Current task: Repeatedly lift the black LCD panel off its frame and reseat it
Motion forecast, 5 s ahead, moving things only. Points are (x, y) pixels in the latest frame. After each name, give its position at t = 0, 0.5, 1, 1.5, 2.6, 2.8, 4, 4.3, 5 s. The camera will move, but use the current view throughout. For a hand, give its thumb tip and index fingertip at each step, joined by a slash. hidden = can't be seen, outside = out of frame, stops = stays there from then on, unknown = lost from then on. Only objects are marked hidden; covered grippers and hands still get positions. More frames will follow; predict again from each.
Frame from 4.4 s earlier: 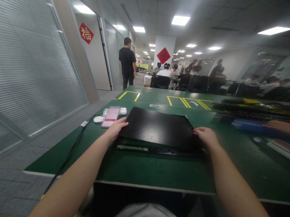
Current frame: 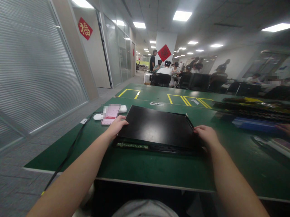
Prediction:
left hand: (129, 124)/(128, 119) (130, 123)/(130, 117) (131, 122)/(131, 117) (131, 125)/(130, 125) (130, 126)/(128, 124) (130, 127)/(128, 125) (132, 130)/(131, 124) (131, 139)/(134, 129) (128, 141)/(136, 132)

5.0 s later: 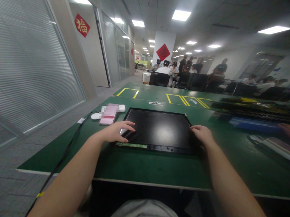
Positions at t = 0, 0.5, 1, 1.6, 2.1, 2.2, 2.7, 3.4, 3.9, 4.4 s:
left hand: (127, 141)/(135, 132) (128, 140)/(134, 131) (125, 126)/(131, 124) (120, 128)/(129, 122) (120, 128)/(126, 122) (120, 129)/(126, 122) (121, 128)/(129, 121) (121, 127)/(128, 123) (120, 128)/(125, 121) (121, 127)/(127, 119)

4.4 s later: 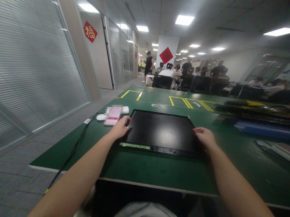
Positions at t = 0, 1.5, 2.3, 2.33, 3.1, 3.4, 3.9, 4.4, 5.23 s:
black LCD panel: (160, 129) (159, 129) (159, 128) (159, 128) (159, 128) (159, 127) (160, 127) (160, 125) (163, 118)
left hand: (125, 128)/(131, 120) (125, 126)/(131, 122) (127, 124)/(129, 118) (127, 124)/(129, 118) (132, 125)/(133, 118) (133, 124)/(133, 115) (133, 123)/(133, 115) (133, 122)/(135, 113) (125, 115)/(128, 106)
right hand: (197, 135)/(193, 131) (197, 134)/(196, 131) (195, 134)/(192, 133) (195, 134)/(192, 133) (195, 134)/(192, 133) (195, 134)/(192, 134) (195, 135)/(192, 134) (195, 134)/(192, 133) (203, 123)/(199, 122)

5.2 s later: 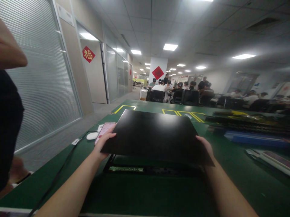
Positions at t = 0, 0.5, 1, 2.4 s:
black LCD panel: (156, 134) (176, 129) (202, 136) (202, 137)
left hand: (117, 133)/(121, 123) (127, 138)/(126, 135) (127, 149)/(127, 142) (126, 150)/(128, 144)
right hand: (195, 136)/(191, 135) (211, 137)/(210, 137) (219, 140)/(221, 138) (210, 143)/(213, 143)

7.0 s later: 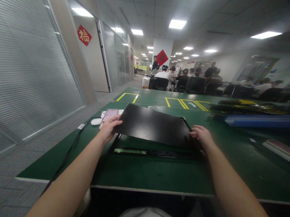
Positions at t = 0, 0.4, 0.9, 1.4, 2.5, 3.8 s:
right hand: (192, 129)/(192, 127) (193, 129)/(194, 127) (194, 130)/(195, 128) (194, 131)/(194, 128) (194, 132)/(193, 132) (194, 133)/(192, 134)

